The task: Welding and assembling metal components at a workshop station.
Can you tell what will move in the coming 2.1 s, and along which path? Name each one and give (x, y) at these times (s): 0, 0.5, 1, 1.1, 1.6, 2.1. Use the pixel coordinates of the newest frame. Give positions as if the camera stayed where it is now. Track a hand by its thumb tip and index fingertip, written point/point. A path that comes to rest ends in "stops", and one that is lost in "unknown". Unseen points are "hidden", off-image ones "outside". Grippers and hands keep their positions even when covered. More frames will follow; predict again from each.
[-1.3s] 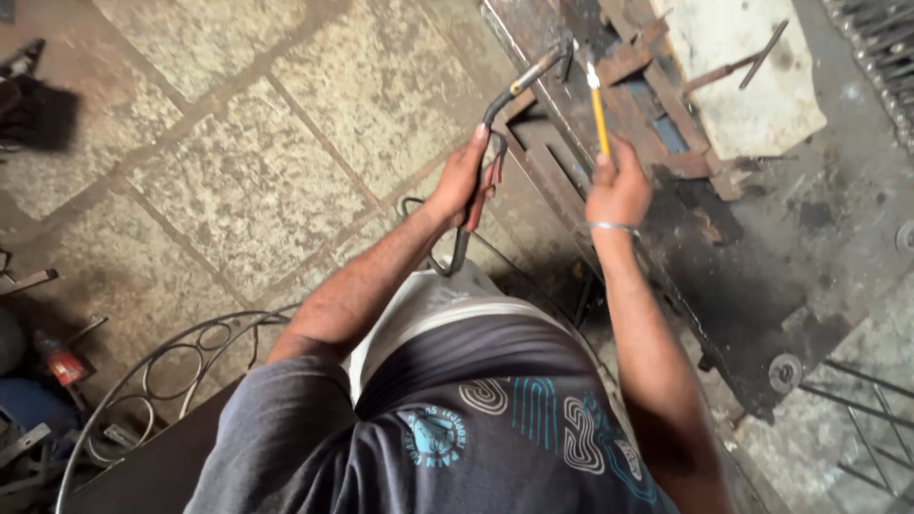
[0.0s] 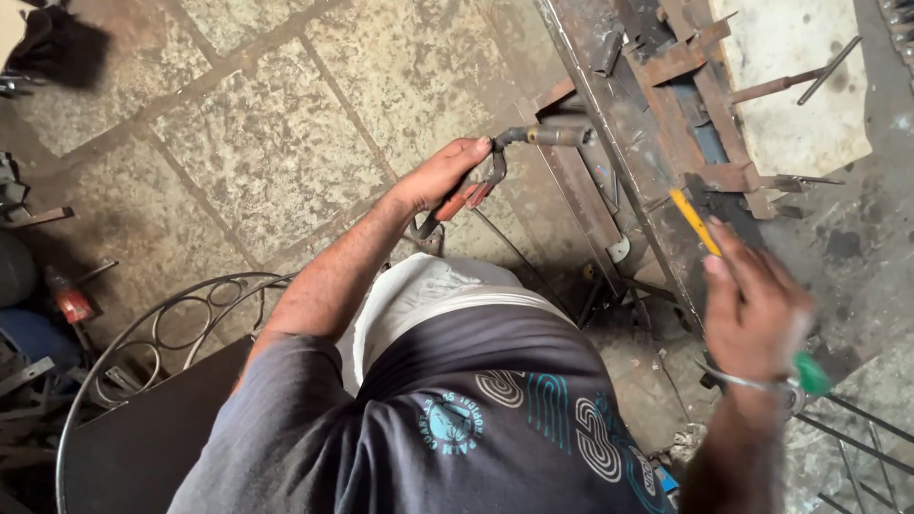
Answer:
MIG welding torch with red handle: (494, 150) (506, 161) (512, 158) (508, 158) (459, 132) (474, 148)
screwdriver with yellow shaft and green handle: (707, 240) (715, 250) (692, 254) (704, 262) (690, 219) (683, 230)
left hand: (482, 138)/(491, 174) (494, 154)/(498, 183) (507, 160)/(485, 168) (503, 157)/(479, 161) (456, 123)/(446, 154) (466, 135)/(466, 166)
right hand: (712, 254)/(717, 223) (750, 279)/(739, 241) (749, 293)/(723, 248) (741, 281)/(718, 247) (701, 233)/(698, 212) (728, 259)/(708, 225)

